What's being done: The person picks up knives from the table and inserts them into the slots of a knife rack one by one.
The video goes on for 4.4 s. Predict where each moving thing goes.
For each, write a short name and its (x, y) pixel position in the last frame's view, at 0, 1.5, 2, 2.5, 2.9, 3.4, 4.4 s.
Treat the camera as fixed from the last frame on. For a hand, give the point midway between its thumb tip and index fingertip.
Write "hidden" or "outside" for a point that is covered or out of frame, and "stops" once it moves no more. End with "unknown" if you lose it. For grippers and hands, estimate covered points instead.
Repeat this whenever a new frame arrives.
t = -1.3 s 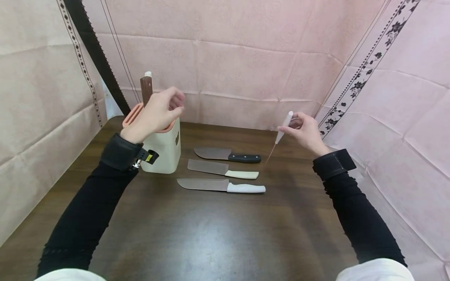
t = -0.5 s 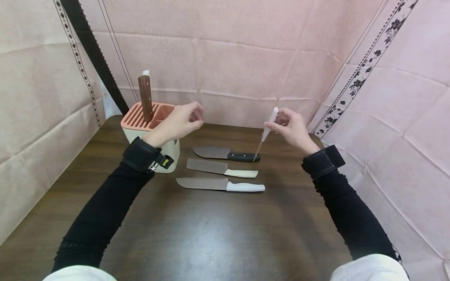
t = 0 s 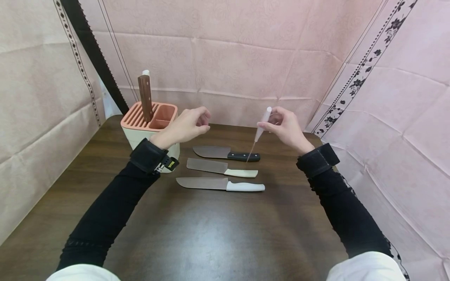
small white-handled paring knife: (259, 135) (236, 135) (232, 135) (207, 111) (187, 94) (159, 77) (127, 81)
left hand: (208, 123) (233, 133) (232, 128) (208, 104) (188, 83) (158, 64) (126, 65)
right hand: (261, 121) (235, 122) (232, 121) (236, 126) (236, 130) (236, 133) (237, 136)

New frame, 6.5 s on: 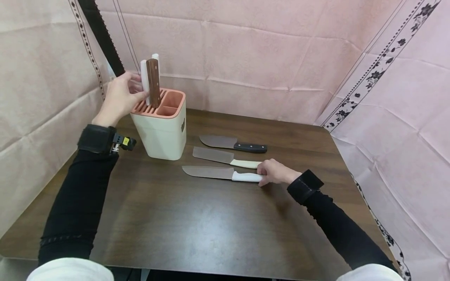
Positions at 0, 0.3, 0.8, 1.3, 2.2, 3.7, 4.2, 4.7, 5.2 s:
large white-handled knife: (227, 174) (228, 168) (224, 154) (228, 144) (243, 137) (223, 130) (219, 129) (215, 128) (211, 126)
left hand: (142, 85) (137, 85) (144, 80) (150, 83) (174, 97) (196, 108) (209, 113) (218, 113) (217, 109)
right hand: (257, 181) (260, 172) (256, 141) (249, 113) (250, 98) (226, 89) (221, 88) stops

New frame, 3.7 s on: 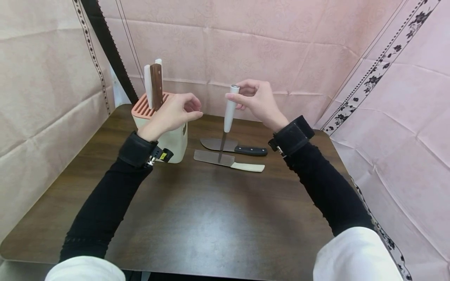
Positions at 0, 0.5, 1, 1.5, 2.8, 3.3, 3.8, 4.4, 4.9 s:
large white-handled knife: (226, 132) (222, 131) (218, 130) (214, 128) (187, 86) (170, 67) (156, 58) (125, 43) (130, 54)
left hand: (198, 111) (211, 115) (220, 116) (219, 112) (186, 64) (165, 42) (145, 27) (113, 7) (122, 23)
right hand: (228, 92) (223, 91) (221, 90) (225, 90) (246, 118) (247, 121) (247, 124) stops

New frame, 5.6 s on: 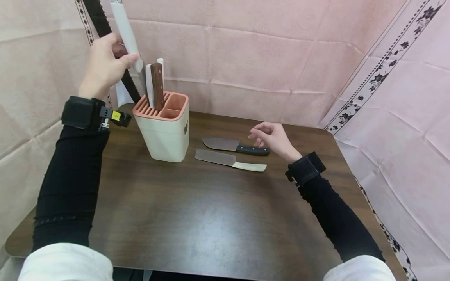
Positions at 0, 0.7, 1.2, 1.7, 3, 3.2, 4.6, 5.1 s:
large white-handled knife: (140, 70) (140, 66) (145, 66) (148, 66) (149, 60) stops
cream-handled square-tipped knife: (231, 161) (231, 161) (231, 161) (231, 161) (232, 161) (234, 160) (244, 143) (241, 141)
left hand: (132, 48) (139, 64) (145, 73) (149, 78) (140, 76) (139, 72) (188, 105) (195, 111)
right hand: (250, 132) (252, 136) (255, 137) (256, 138) (257, 170) (260, 166) (250, 115) (247, 110)

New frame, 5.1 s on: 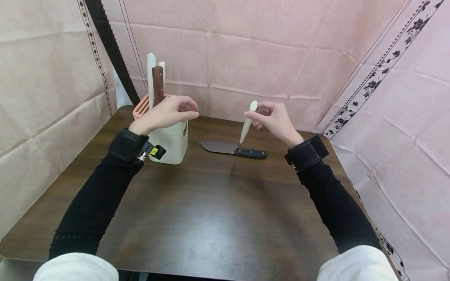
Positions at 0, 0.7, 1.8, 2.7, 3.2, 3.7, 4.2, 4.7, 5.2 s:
cream-handled square-tipped knife: (240, 143) (234, 140) (228, 138) (223, 138) (220, 138) (212, 126) (198, 108) (183, 88) (166, 71)
left hand: (196, 113) (204, 119) (215, 125) (222, 127) (228, 123) (216, 110) (201, 88) (184, 66) (163, 45)
right hand: (246, 114) (239, 110) (232, 107) (227, 108) (225, 108) (229, 115) (234, 122) (234, 126) (234, 128)

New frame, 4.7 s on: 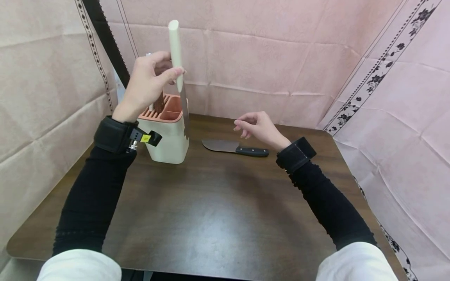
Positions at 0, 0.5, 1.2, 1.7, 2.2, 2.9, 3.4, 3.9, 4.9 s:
cream-handled square-tipped knife: (181, 87) (163, 71) (136, 59) (131, 58) (135, 67) (140, 82) stops
left hand: (181, 65) (159, 45) (130, 27) (126, 27) (131, 43) (137, 69) (142, 81) (143, 85) (140, 95)
right hand: (234, 124) (234, 126) (234, 129) (235, 132) (236, 134) (237, 136) (245, 138) (256, 149) (262, 156)

